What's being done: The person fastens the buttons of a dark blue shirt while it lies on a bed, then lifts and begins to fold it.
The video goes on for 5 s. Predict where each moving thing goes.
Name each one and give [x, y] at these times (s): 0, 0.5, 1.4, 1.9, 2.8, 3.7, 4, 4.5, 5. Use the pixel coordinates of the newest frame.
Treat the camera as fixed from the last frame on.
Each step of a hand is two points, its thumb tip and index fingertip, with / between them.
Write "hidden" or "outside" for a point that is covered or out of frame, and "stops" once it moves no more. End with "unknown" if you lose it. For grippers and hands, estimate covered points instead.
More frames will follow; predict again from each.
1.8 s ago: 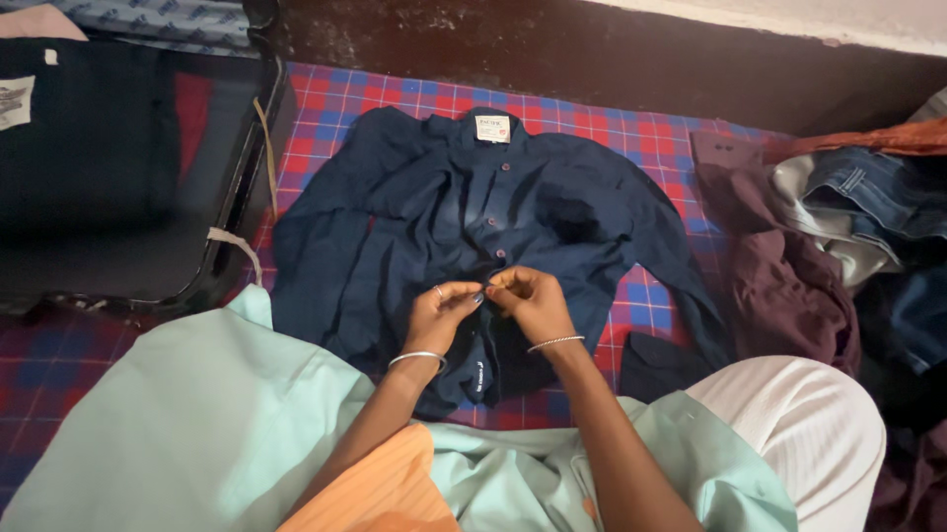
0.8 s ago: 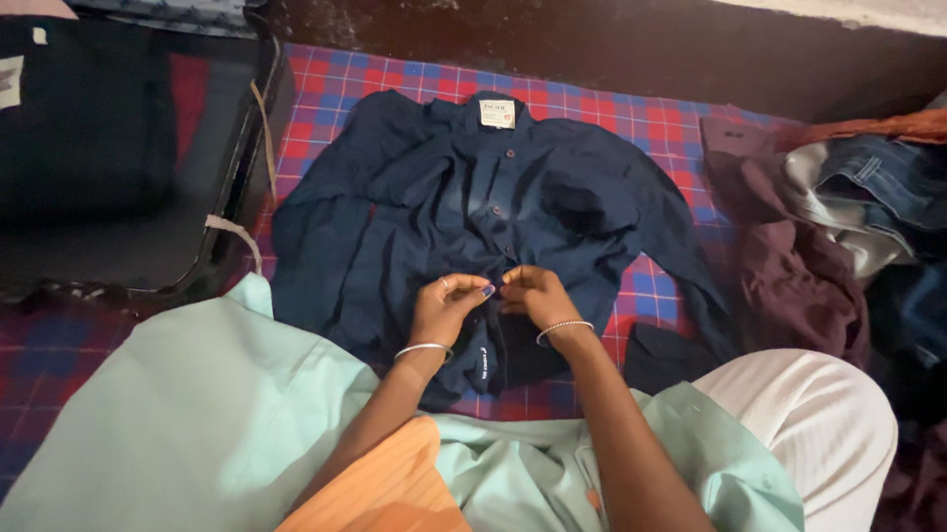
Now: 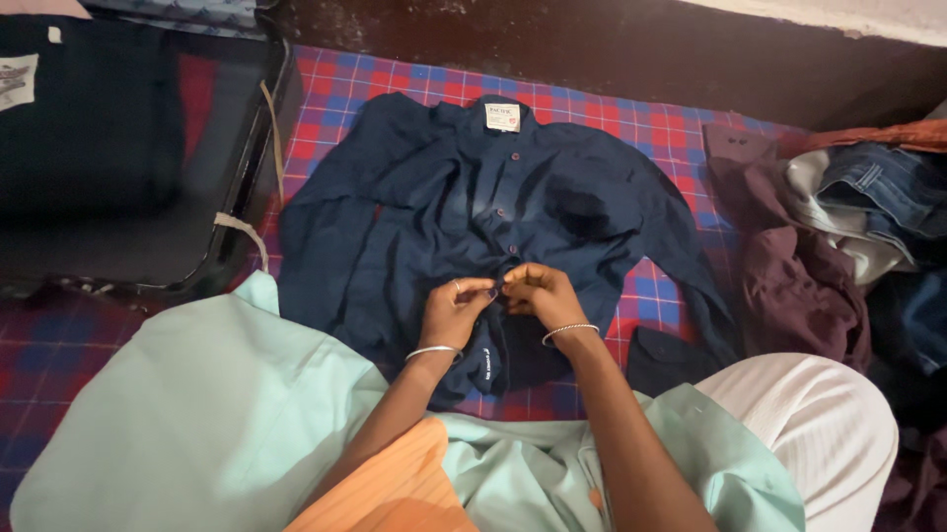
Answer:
left hand: [491, 294]/[491, 285] [492, 293]/[494, 284] [491, 295]/[492, 283] [492, 295]/[493, 284] [490, 298]/[484, 284] [488, 294]/[484, 281] [489, 293]/[480, 281] [479, 290]/[464, 283] [482, 306]/[486, 259]
right hand: [509, 289]/[506, 283] [505, 288]/[503, 285] [505, 292]/[503, 289] [510, 292]/[507, 285] [508, 294]/[501, 290] [494, 302]/[496, 291] [493, 303]/[494, 290] [499, 295]/[493, 284] [514, 283]/[509, 261]

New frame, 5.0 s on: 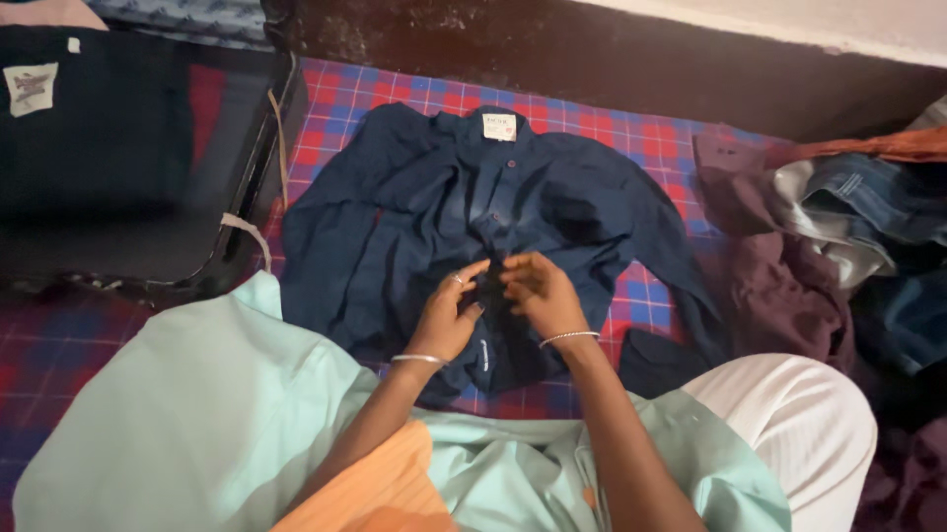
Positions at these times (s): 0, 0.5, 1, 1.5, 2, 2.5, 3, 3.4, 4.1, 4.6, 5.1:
left hand: [480, 309]/[485, 263] [465, 313]/[469, 295] [471, 315]/[469, 310] [481, 317]/[479, 315] [481, 317]/[479, 318] [481, 311]/[480, 310] [483, 301]/[484, 296] [486, 302]/[487, 295] [479, 303]/[478, 302] stops
right hand: [511, 287]/[507, 265] [488, 309]/[504, 309] [503, 305]/[507, 299] [492, 309]/[497, 304] [495, 315]/[494, 309] [497, 315]/[498, 308] [501, 306]/[503, 298] [503, 305]/[508, 300] [498, 305]/[496, 305] [494, 309]/[495, 302] [485, 311]/[489, 298]

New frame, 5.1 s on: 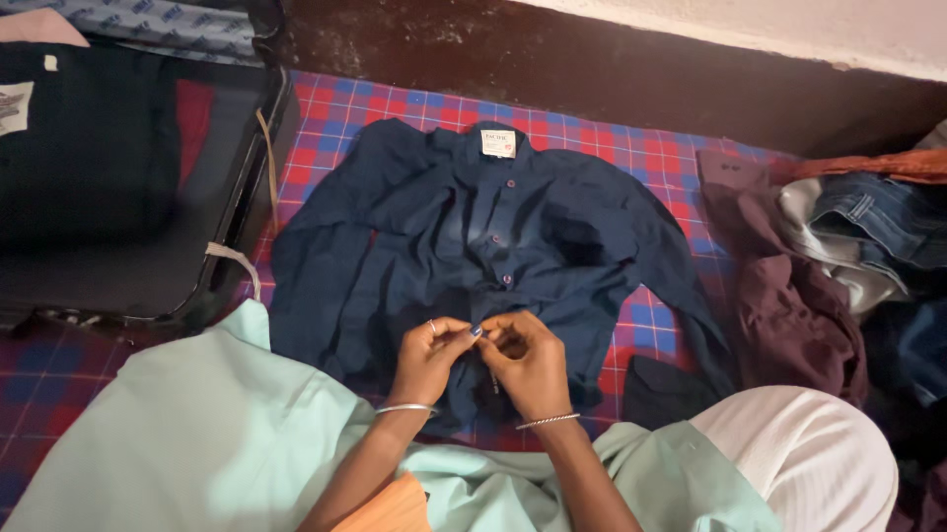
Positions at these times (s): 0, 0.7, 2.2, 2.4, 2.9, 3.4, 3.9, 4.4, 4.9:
dark blue button-up shirt: [482, 270] [485, 269] [482, 286] [481, 297] [485, 335] [479, 339] [492, 356] [524, 363] [506, 351]
left hand: [473, 333]/[477, 335] [476, 335]/[470, 319] [435, 325]/[439, 303] [421, 304]/[417, 290] [416, 311]/[406, 292] [406, 274]/[371, 245] [443, 301]/[448, 283] [486, 366]/[490, 268] [445, 315]/[454, 291]
right hand: [482, 343]/[487, 329] [494, 332]/[490, 324] [543, 318]/[533, 280] [548, 308]/[544, 301] [548, 298]/[552, 286] [553, 334]/[560, 325] [561, 283]/[569, 245] [597, 292]/[593, 268] [643, 304]/[671, 254]

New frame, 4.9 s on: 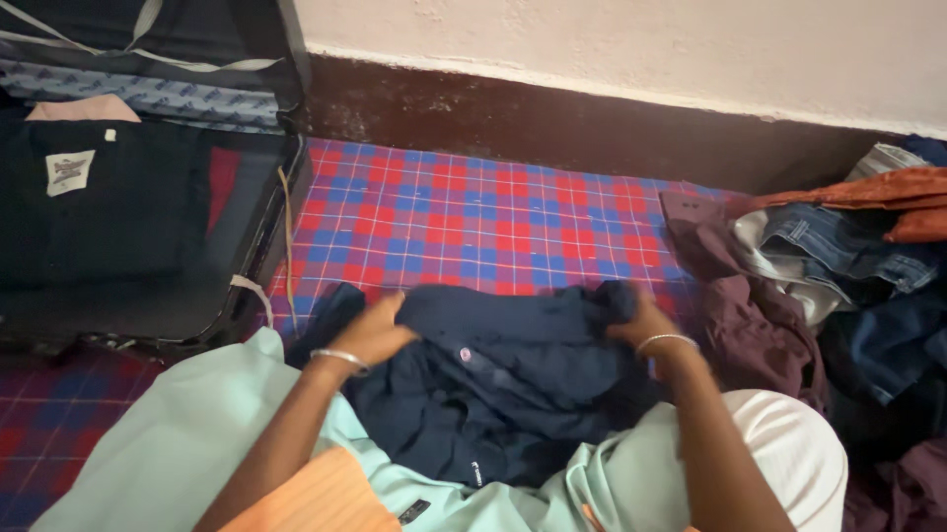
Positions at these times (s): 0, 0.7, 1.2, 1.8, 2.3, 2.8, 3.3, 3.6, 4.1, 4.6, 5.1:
dark blue button-up shirt: [488, 369] [510, 241] [490, 281] [468, 257] [454, 303] [448, 291] [456, 278] [463, 290] stops
left hand: [429, 333]/[437, 313] [365, 230]/[380, 180] [360, 276]/[354, 238] [342, 306]/[351, 265] [391, 349]/[377, 284] [397, 321]/[389, 285] [404, 325]/[391, 299] [365, 336]/[363, 315] [344, 296]/[342, 280] [366, 323]/[372, 297] [370, 327]/[369, 310]
right hand: [612, 323]/[634, 278] [658, 235]/[660, 225] [633, 267]/[631, 262] [634, 297]/[617, 280] [598, 289]/[628, 275] [624, 249]/[639, 226] [681, 261]/[674, 251] [665, 331]/[650, 318] [630, 284]/[643, 268] [547, 359]/[553, 322] [525, 335]/[530, 299]

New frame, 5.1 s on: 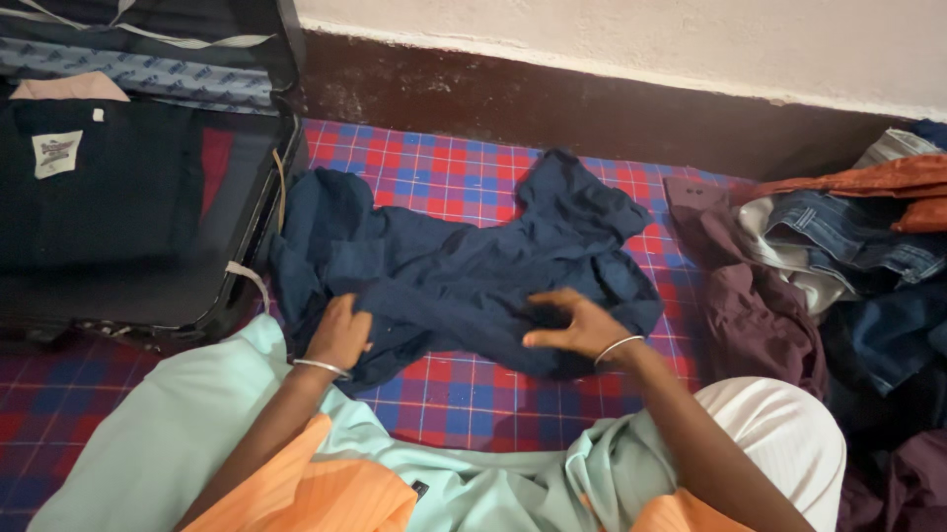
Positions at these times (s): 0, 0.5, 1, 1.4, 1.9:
dark blue button-up shirt: [466, 284] [461, 292] [466, 286] [473, 295] [522, 246]
left hand: [369, 324]/[368, 306] [416, 352]/[391, 308] [348, 298]/[339, 268] [319, 360]/[326, 311] [341, 134]/[371, 188]
right hand: [528, 335]/[533, 297] [602, 258]/[601, 279] [648, 375]/[644, 329] [694, 287]/[693, 263] [688, 302]/[685, 263]

